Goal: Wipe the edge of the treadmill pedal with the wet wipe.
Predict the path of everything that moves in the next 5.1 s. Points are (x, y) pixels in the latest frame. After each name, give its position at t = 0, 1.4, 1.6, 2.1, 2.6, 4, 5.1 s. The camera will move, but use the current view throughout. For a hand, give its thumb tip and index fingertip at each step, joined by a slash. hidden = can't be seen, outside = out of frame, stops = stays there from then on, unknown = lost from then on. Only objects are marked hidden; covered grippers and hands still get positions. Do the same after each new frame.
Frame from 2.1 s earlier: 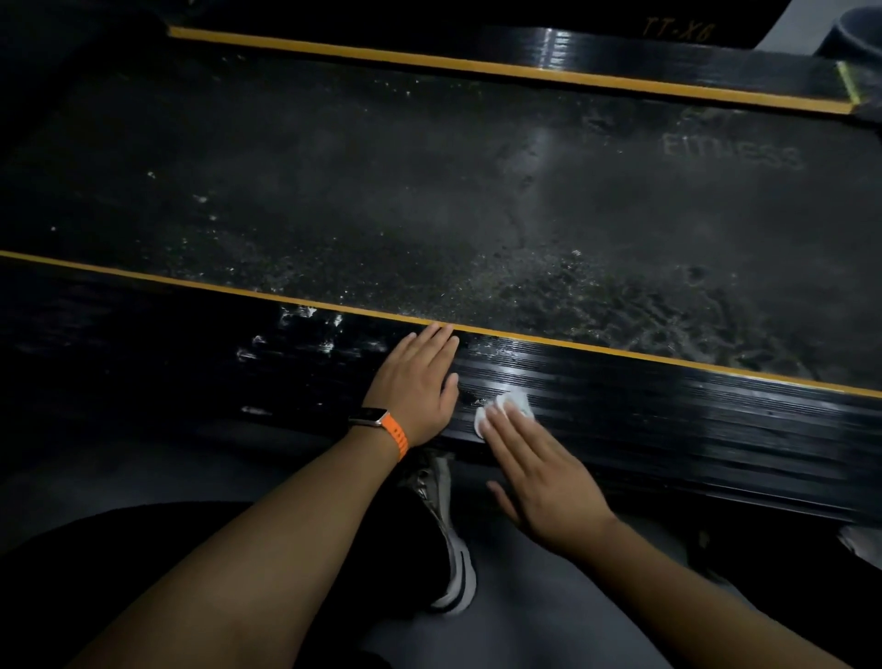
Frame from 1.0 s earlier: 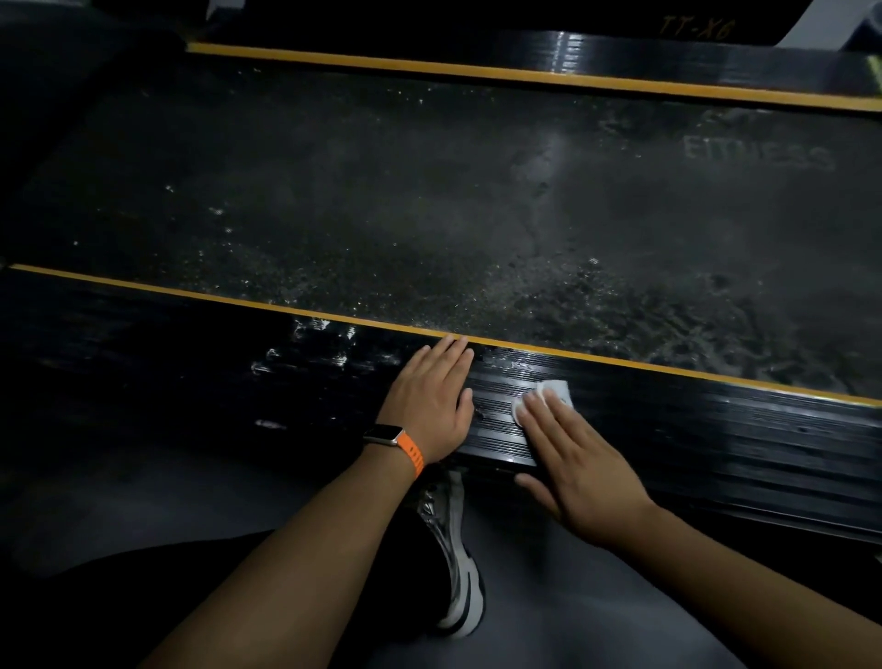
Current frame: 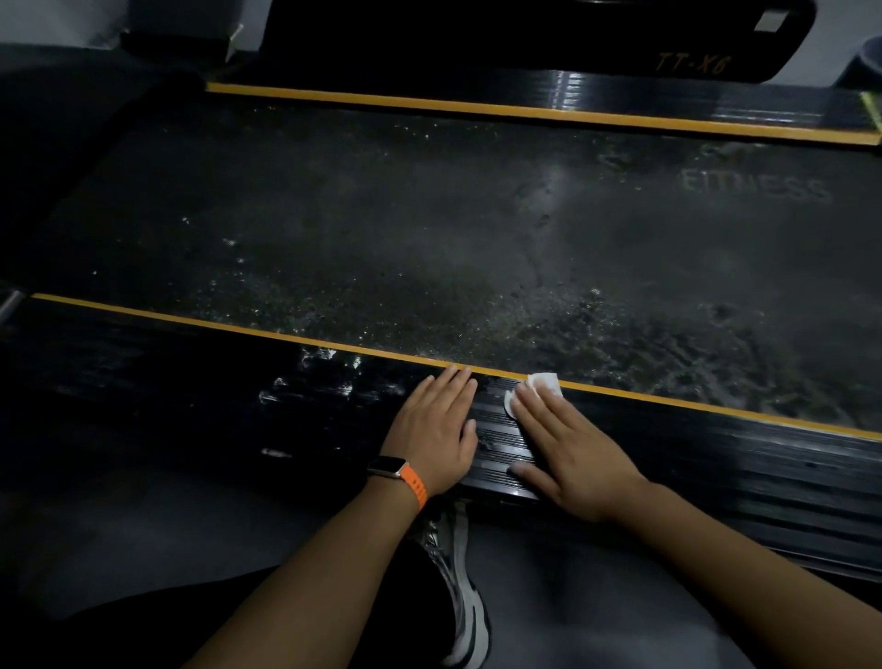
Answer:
white wet wipe: (533, 392) (514, 389) (517, 393) (490, 405) (482, 412) (495, 456) (479, 458)
left hand: (471, 418)/(469, 379) (414, 407)/(415, 370) stops
right hand: (514, 461)/(518, 394) (491, 454)/(506, 393) (480, 462)/(504, 396) (460, 480)/(482, 414) (456, 489)/(475, 422) (500, 530)/(493, 468) (470, 537)/(471, 466)

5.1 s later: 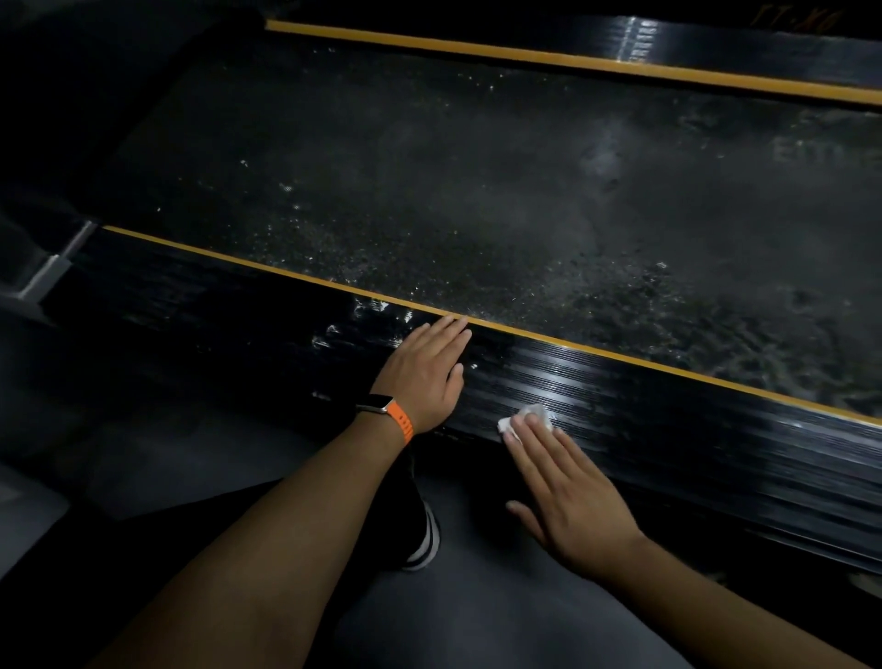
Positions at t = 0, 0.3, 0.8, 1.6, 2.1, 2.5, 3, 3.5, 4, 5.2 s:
white wet wipe: (525, 422) (528, 424) (489, 402) (472, 356) (473, 342) (494, 330) (529, 340) (510, 340) (480, 343) (433, 356)
left hand: (459, 363)/(464, 329) (457, 362)/(464, 329) (420, 353)/(425, 319) (419, 354)/(425, 318) (419, 353)/(426, 317) (419, 353)/(425, 317) (419, 352)/(425, 316) (411, 352)/(419, 316) (401, 351)/(406, 314) (397, 351)/(405, 317)
right hand: (509, 496)/(516, 428) (532, 499)/(524, 434) (485, 475)/(485, 411) (451, 424)/(464, 366) (449, 406)/(464, 348) (463, 390)/(480, 332) (487, 401)/(513, 343) (475, 402)/(498, 345) (448, 402)/(466, 347) (402, 427)/(425, 368)

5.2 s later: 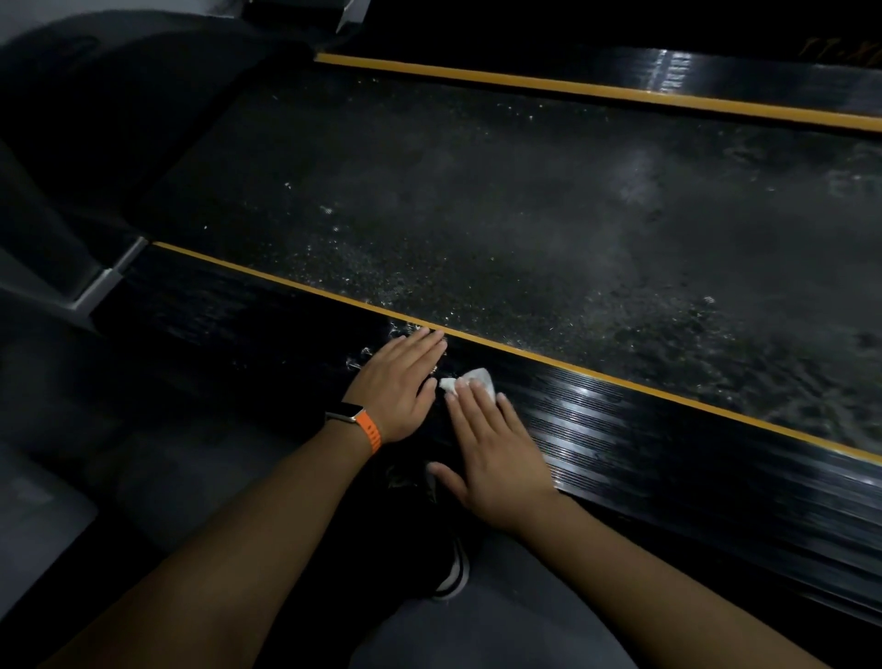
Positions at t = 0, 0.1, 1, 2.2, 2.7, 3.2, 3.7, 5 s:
white wet wipe: (469, 385) (464, 384) (450, 411) (462, 379) (464, 367) (461, 366) (455, 344) (445, 347)
left hand: (432, 378)/(440, 343) (431, 378)/(440, 341) (430, 377)/(439, 338) (401, 366)/(411, 328) stops
right hand: (434, 458)/(459, 396) (432, 457)/(453, 395) (439, 490)/(444, 423) (446, 448)/(454, 391) (445, 437)/(452, 374) (443, 437)/(450, 374) (431, 404)/(444, 348) (451, 354)/(455, 352)

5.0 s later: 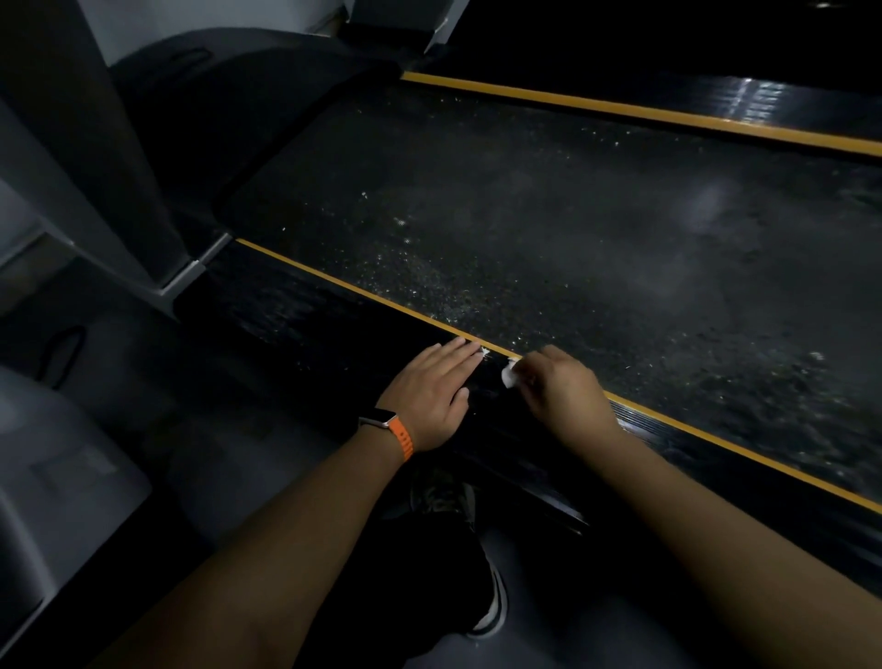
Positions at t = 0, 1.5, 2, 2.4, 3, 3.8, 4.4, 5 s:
white wet wipe: (511, 372) (474, 349) (464, 347) (489, 368) (470, 367) (472, 390) (479, 408) (426, 392)
left hand: (463, 387)/(478, 348) (416, 365)/(430, 330) (416, 366)/(429, 330) (416, 365)/(428, 331) (417, 366)/(428, 331) (416, 365)/(428, 331) (374, 350)/(383, 318) (371, 349)/(383, 317)
right hand: (518, 381)/(521, 379) (440, 412)/(464, 353) (435, 414)/(456, 348) (460, 439)/(480, 371) (437, 444)/(460, 371) (448, 477)/(463, 399) (456, 504)/(468, 417) (407, 488)/(419, 403)

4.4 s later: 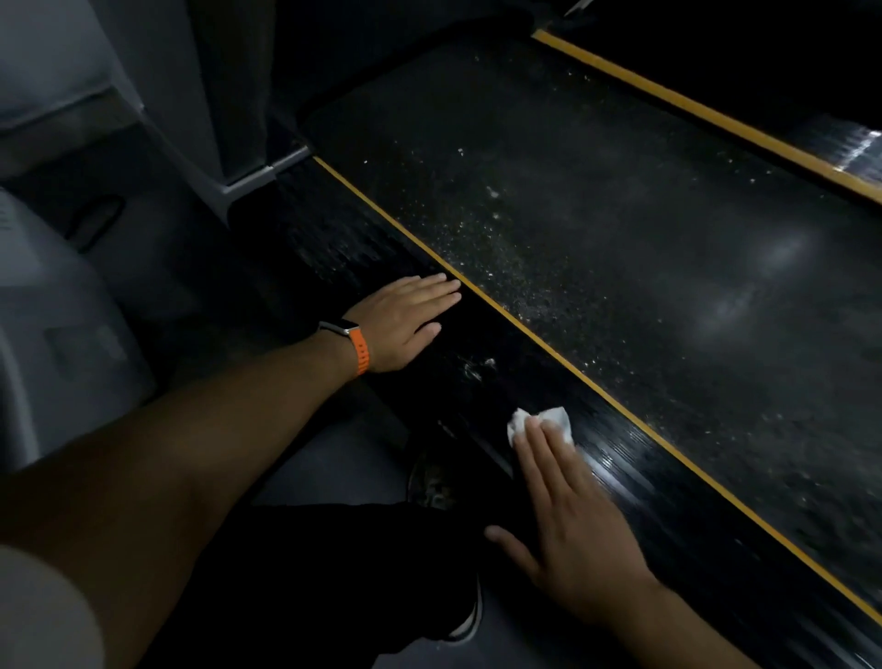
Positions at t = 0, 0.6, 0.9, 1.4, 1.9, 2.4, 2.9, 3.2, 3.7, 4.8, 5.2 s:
white wet wipe: (540, 426) (486, 389) (471, 377) (486, 372) (502, 366) (506, 358) (499, 323) (536, 351) (529, 343) (499, 358) (451, 340)
left hand: (437, 323)/(453, 290) (434, 321)/(453, 289) (433, 321)/(454, 290) (433, 321)/(454, 289) (433, 321)/(453, 289) (433, 320)/(454, 288) (433, 321)/(454, 288) (433, 322)/(453, 288) (403, 283)/(417, 252) (392, 281)/(411, 251) (391, 281)/(410, 251)
right hand: (488, 522)/(523, 430) (438, 486)/(472, 397) (432, 470)/(459, 385) (445, 454)/(477, 381) (463, 447)/(494, 372) (466, 437)/(498, 366) (458, 384)/(493, 324) (484, 415)/(524, 355) (482, 408)/(520, 346) (450, 440)/(488, 367) (406, 421)/(444, 350)

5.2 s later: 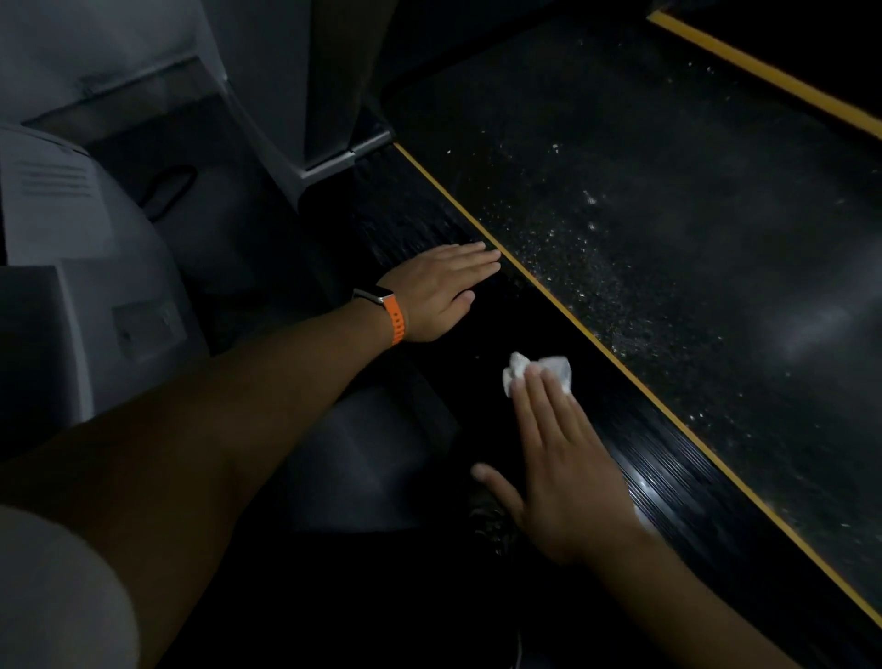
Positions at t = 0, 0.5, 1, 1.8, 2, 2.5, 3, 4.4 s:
white wet wipe: (537, 374) (499, 356) (453, 298) (514, 334) (475, 265) (492, 251) (564, 320) (472, 268)
left hand: (469, 293)/(492, 260) (461, 281)/(488, 252) (445, 262)/(474, 238) stops
right hand: (478, 462)/(525, 382) (444, 443)/(488, 362) (400, 372)/(441, 298) (453, 410)/(501, 342) (417, 322)/(463, 260) (434, 298)/(481, 246) (494, 377)/(550, 320) (412, 326)/(458, 266)

